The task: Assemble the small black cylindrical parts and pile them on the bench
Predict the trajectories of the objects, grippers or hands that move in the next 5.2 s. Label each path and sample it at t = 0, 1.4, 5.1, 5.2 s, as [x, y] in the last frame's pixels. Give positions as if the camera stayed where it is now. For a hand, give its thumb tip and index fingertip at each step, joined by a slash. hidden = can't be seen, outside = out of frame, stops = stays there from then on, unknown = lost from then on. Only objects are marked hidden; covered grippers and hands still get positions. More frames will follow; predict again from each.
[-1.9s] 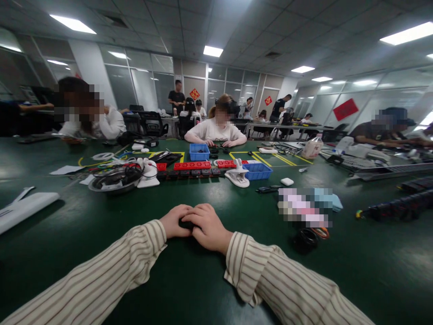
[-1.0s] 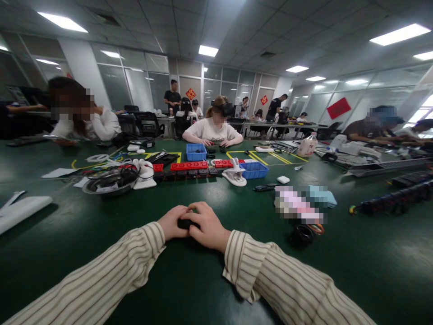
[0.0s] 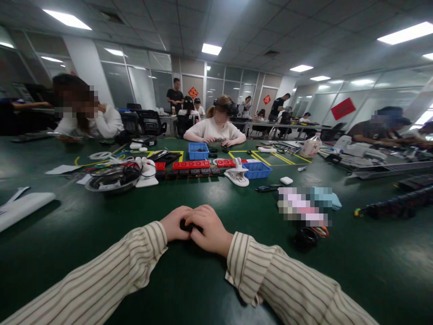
right hand: [194, 230]/[186, 228] [186, 226]/[194, 218] [187, 229]/[188, 240] [193, 190]/[200, 205]

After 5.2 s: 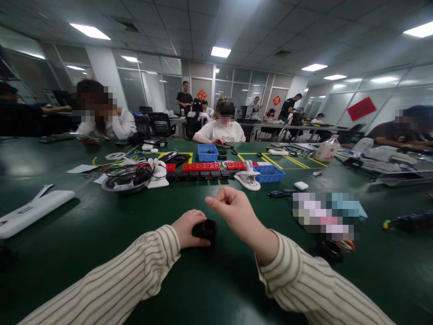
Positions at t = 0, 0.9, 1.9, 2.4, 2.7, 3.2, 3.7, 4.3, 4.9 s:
black cylindrical part: [205, 232] [206, 231] [208, 229] [208, 228] [206, 227] [201, 224] [203, 227] [202, 233] [201, 237]
right hand: [209, 195]/[215, 211] [210, 210]/[208, 212] [169, 245]/[172, 223] [177, 245]/[174, 243] [175, 241]/[188, 226] [195, 231]/[206, 219] [194, 235]/[205, 217] [197, 241]/[202, 227] [200, 241]/[198, 232]

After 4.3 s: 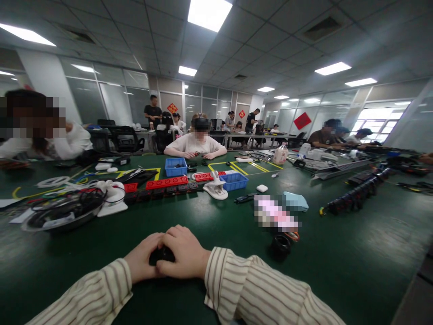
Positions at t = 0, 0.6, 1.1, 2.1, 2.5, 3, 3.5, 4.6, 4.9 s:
right hand: [155, 269]/[162, 251] [158, 268]/[156, 258] [154, 258]/[166, 246] [157, 266]/[153, 251] [154, 254]/[167, 236] [158, 262]/[156, 245] [156, 259]/[164, 244] [159, 266]/[154, 259] [150, 265]/[160, 240]

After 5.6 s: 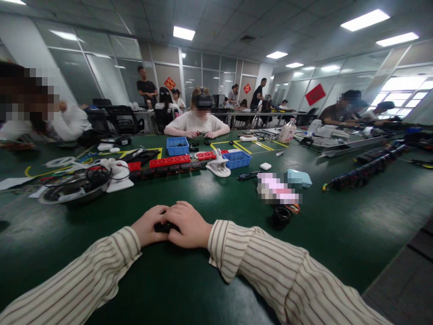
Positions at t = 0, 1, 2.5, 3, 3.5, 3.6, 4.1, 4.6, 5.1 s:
left hand: [169, 233]/[173, 223] [168, 233]/[176, 221] [175, 236]/[172, 218] [169, 235]/[174, 226] [177, 240]/[173, 219] [177, 238]/[174, 221] [169, 233]/[178, 217] [174, 237]/[175, 217] [170, 236]/[175, 222]
right hand: [166, 233]/[162, 225] [166, 233]/[160, 224] [158, 232]/[169, 214] [168, 232]/[164, 230] [158, 233]/[170, 214] [157, 233]/[171, 217] [167, 230]/[158, 223] [158, 231]/[168, 212] [168, 233]/[161, 231]

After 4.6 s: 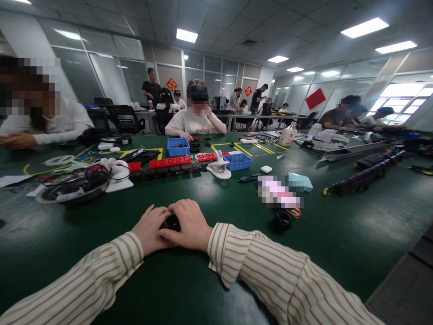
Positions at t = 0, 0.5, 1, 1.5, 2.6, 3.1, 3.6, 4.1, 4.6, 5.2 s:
right hand: [158, 234]/[168, 214] [168, 236]/[161, 233] [161, 229]/[169, 214] [170, 229]/[160, 229] [167, 232]/[160, 222] [162, 230]/[166, 210] [169, 232]/[162, 225] [162, 229]/[165, 212] [166, 231]/[166, 222] [163, 228]/[168, 212]

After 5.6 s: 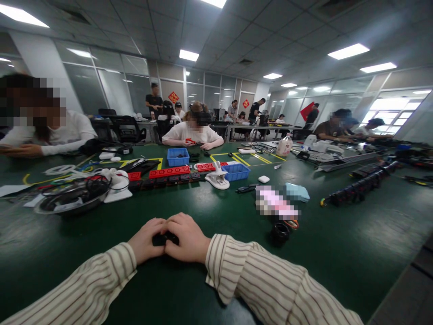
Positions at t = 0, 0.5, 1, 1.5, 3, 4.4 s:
right hand: [166, 243]/[162, 235] [158, 241]/[168, 221] [167, 244]/[161, 236] [156, 244]/[168, 226] [164, 248]/[159, 242] [156, 243]/[169, 227]

